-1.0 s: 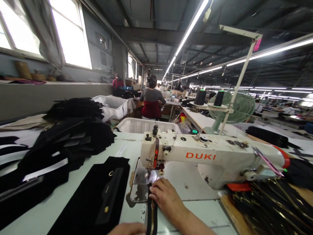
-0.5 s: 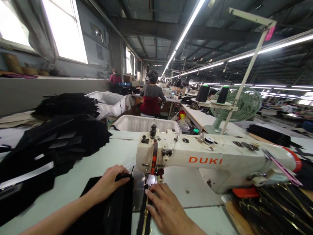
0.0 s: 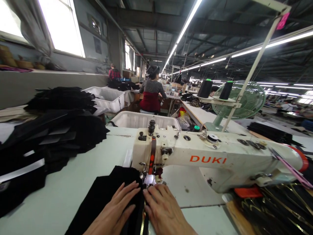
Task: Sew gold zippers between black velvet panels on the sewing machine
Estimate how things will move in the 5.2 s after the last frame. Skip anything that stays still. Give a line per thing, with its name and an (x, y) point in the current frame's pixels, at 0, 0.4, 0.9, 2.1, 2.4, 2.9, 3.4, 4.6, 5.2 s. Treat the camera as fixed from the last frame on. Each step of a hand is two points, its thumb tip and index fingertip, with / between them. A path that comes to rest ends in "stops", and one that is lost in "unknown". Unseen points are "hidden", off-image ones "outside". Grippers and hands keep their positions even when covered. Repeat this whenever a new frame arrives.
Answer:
black velvet panel with leather trim and gold ring: (109, 208) (113, 219) outside (113, 205) (113, 205) (112, 199) (110, 201) (101, 230) outside
gold zipper with black tape: (143, 219) (143, 227) outside (145, 218) (145, 216) (145, 208) (145, 209) (143, 229) (161, 195)
left hand: (130, 210)/(139, 190) (132, 202)/(142, 186) (133, 199)/(144, 189) (135, 226)/(143, 194) (133, 223)/(145, 195) (136, 217)/(143, 186) (136, 217)/(143, 184) outside/(144, 233) (113, 224)/outside
right hand: (144, 205)/(141, 191) (146, 206)/(142, 193) (148, 230)/(138, 230) (146, 207)/(142, 194) (145, 204)/(143, 193) (146, 196)/(143, 184) (147, 198)/(144, 183) outside/(144, 225) (176, 193)/(174, 211)

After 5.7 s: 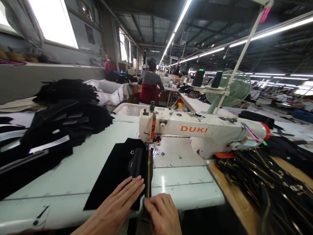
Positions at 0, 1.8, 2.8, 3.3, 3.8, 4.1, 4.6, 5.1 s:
black velvet panel with leather trim and gold ring: (120, 175) (123, 159) (123, 160) (121, 162) (122, 151) (123, 147) (126, 142) (126, 138)
gold zipper with black tape: (149, 178) (148, 164) (148, 171) (149, 168) (148, 160) (147, 157) (148, 151) (148, 151)
left hand: (123, 201)/(149, 187) (140, 179)/(151, 174) (139, 198)/(152, 174) (139, 203)/(151, 177) (141, 176)/(153, 164) (140, 179)/(152, 156) (138, 178)/(150, 155) (141, 170)/(150, 150)
right hand: (154, 206)/(143, 198) (156, 158)/(147, 152) (155, 149)/(153, 148) (156, 149)/(154, 145) (156, 158)/(147, 150) (156, 160)/(146, 157) (155, 160)/(146, 155) (155, 160)/(148, 152)

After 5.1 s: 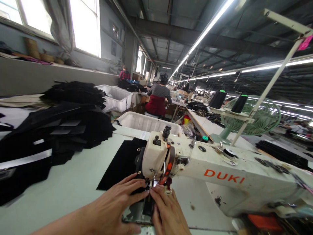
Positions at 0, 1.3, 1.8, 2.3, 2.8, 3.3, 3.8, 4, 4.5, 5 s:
black velvet panel with leather trim and gold ring: (123, 166) hidden hidden outside outside (185, 233) (181, 220) (180, 218) (181, 210) (180, 211)
gold zipper with black tape: (149, 191) hidden hidden (150, 232) outside (148, 231) (146, 222) (147, 217) (147, 208) (148, 209)
second black velvet panel: hidden (47, 115) (57, 130) (108, 228) (106, 228) (110, 224) (110, 213) (112, 209) (114, 200) (114, 199)
left hand: (135, 230)/(153, 192) (54, 119)/(52, 114) (76, 141)/(65, 146) outside outside/(149, 217) outside/(154, 214) (138, 229)/(151, 199) outside/(150, 204) (134, 226)/(148, 202) (135, 223)/(151, 200)

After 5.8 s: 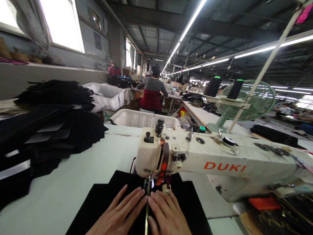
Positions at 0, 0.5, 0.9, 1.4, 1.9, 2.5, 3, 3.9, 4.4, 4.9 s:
black velvet panel with leather trim and gold ring: (182, 208) (180, 201) (180, 201) (182, 205) outside outside outside hidden hidden (179, 203)
gold zipper with black tape: (147, 210) (148, 207) (147, 207) (147, 214) outside outside outside hidden hidden (148, 191)
second black velvet panel: (110, 206) (110, 203) (112, 201) (111, 207) outside outside outside hidden hidden (112, 194)
left hand: (130, 221)/(151, 198) (136, 222)/(149, 190) (133, 223)/(149, 192) (136, 219)/(150, 189) outside outside outside unknown
right hand: (149, 212)/(145, 199) (150, 203)/(147, 190) (150, 204)/(147, 191) (151, 202)/(147, 188) outside outside outside unknown

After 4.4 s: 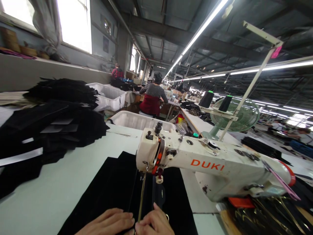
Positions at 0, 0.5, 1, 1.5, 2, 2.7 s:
black velvet panel with leather trim and gold ring: hidden (169, 197) (168, 188) (172, 186) stops
second black velvet panel: hidden (113, 182) (117, 169) (119, 171) (118, 170) (118, 168)

